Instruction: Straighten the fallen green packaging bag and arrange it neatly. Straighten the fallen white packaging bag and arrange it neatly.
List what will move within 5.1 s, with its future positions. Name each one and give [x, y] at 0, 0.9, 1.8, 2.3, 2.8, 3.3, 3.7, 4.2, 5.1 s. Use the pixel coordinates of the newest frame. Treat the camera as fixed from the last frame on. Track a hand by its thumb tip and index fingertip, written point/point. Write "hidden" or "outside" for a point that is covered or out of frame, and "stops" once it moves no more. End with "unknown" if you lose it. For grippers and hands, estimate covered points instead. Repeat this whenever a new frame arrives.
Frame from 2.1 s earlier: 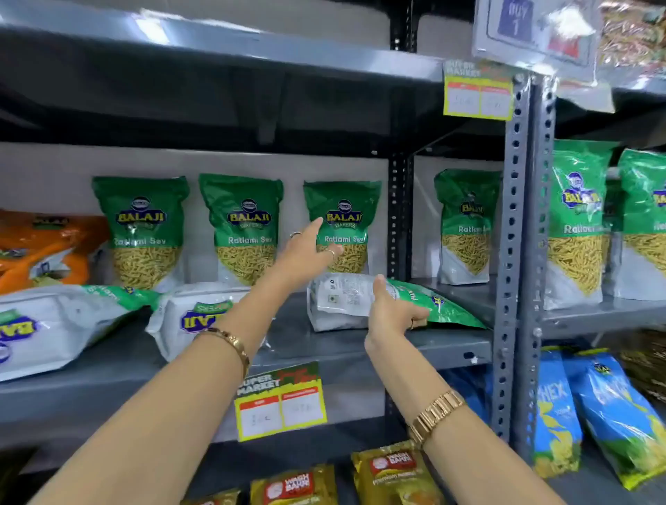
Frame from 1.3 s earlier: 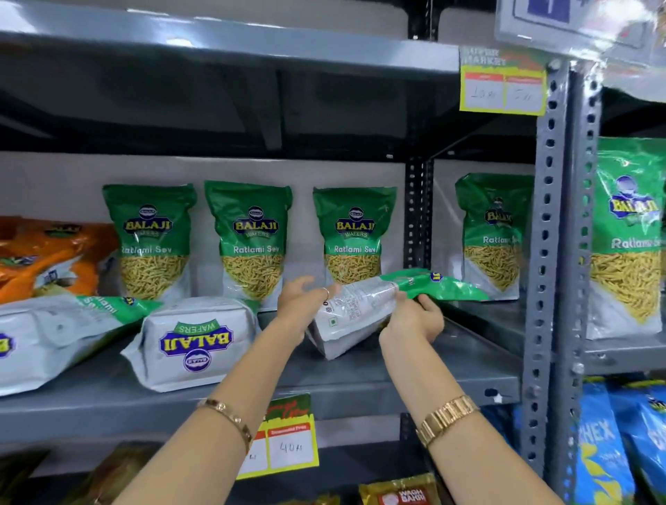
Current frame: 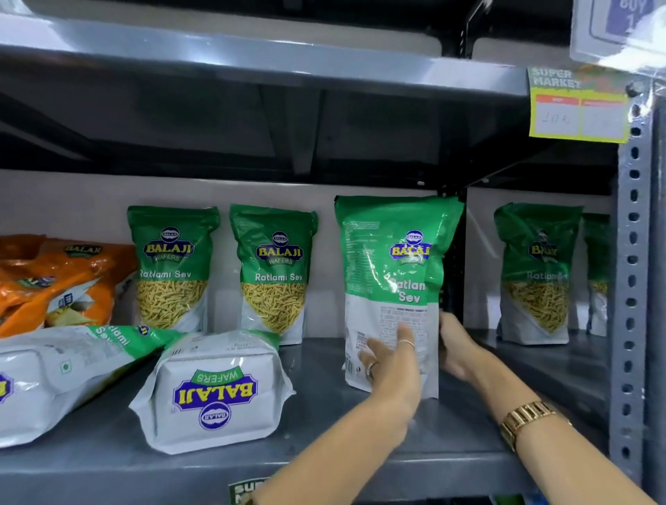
green and white Balaji Ratlami Sev bag: [393, 296] [403, 294] [404, 289] [418, 297] stops
green and white Balaji Ratlami Sev bag: [215, 385] [215, 385] [215, 385] [215, 385] [215, 385] [215, 385] [215, 385] [215, 385] [225, 267]
left hand: [401, 322]/[370, 330] [425, 341]/[379, 319] [378, 335]/[357, 340] [381, 353]/[355, 352] [370, 214]/[356, 215] [343, 228]/[348, 216] [352, 261]/[329, 264] [188, 340]/[164, 337] [201, 330]/[210, 295]
right hand: [418, 316]/[392, 322] [423, 307]/[402, 323] [422, 338]/[418, 345] [446, 363]/[442, 366] [444, 381]/[445, 369] [439, 378]/[448, 372] [439, 379]/[454, 360] [295, 326]/[307, 341] [262, 336]/[266, 314]

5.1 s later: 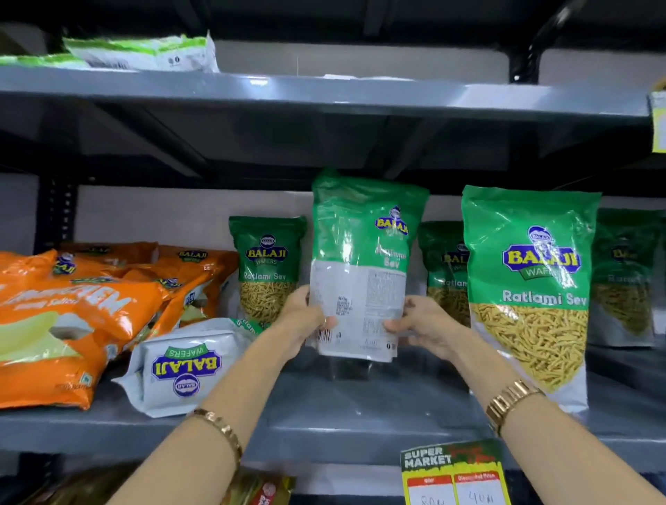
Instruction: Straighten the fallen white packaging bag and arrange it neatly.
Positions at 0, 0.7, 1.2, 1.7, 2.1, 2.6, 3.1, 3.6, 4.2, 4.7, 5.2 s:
green and white Balaji Ratlami Sev bag: [362, 269] [360, 290] [365, 298] [365, 295] [360, 286] [356, 286] [359, 288] [368, 295] [372, 293] [375, 294] [383, 292]
left hand: [331, 324]/[331, 294] [350, 314]/[317, 277] [339, 315]/[334, 302] [378, 343]/[363, 294] [327, 327]/[332, 304] [306, 332]/[309, 336] [331, 313]/[319, 327] [331, 339]/[318, 347] [380, 377]/[349, 328] [382, 380]/[349, 329] [306, 303]/[289, 291]
right hand: [381, 330]/[380, 311] [397, 298]/[388, 308] [393, 305]/[390, 308] [379, 302]/[365, 314] [391, 295]/[387, 317] [386, 295]/[383, 303] [385, 301]/[371, 331] [404, 318]/[393, 338] [427, 181]/[426, 197] [438, 187]/[434, 194] [440, 245]/[437, 223]

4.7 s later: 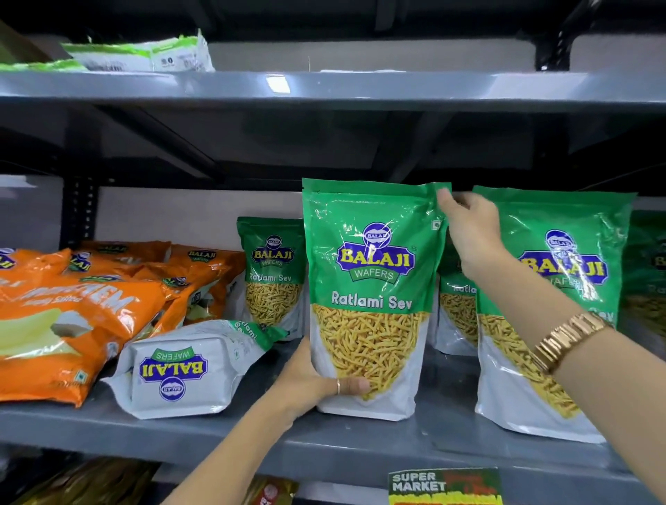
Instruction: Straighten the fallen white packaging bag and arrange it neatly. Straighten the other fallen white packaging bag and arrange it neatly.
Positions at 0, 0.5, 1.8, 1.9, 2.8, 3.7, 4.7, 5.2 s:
green and white Balaji Ratlami Sev bag: [187, 367] [187, 367] [197, 349] [204, 337] [243, 291] [240, 296] [237, 287] [243, 287]
left hand: [373, 394]/[346, 335] [298, 308]/[283, 294] [167, 316]/[160, 347] [171, 302]/[166, 331] [211, 326]/[213, 313] [199, 279]/[229, 293] [192, 261]/[204, 265] [192, 221]/[200, 230]
right hand: [442, 186]/[440, 194] [439, 250]/[438, 226] [205, 321]/[230, 340] [220, 304]/[236, 324] [294, 293]/[281, 302] [274, 285]/[265, 298] [270, 271]/[285, 283] [276, 270]/[272, 286]

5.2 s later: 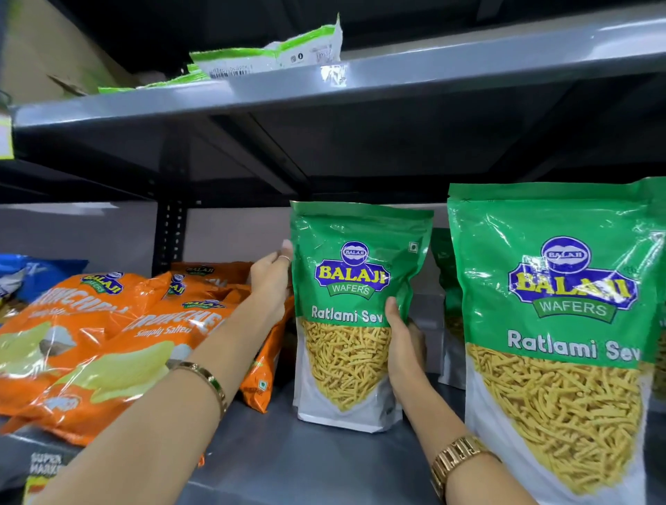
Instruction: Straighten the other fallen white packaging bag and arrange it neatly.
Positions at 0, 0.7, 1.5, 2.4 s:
left hand: [296, 241]/[301, 251] [332, 310]/[332, 304] [339, 345]/[350, 343] [313, 355]/[322, 363]
right hand: [393, 296]/[380, 314] [392, 267]/[390, 273] [388, 281]/[374, 303] [378, 300]/[371, 325]

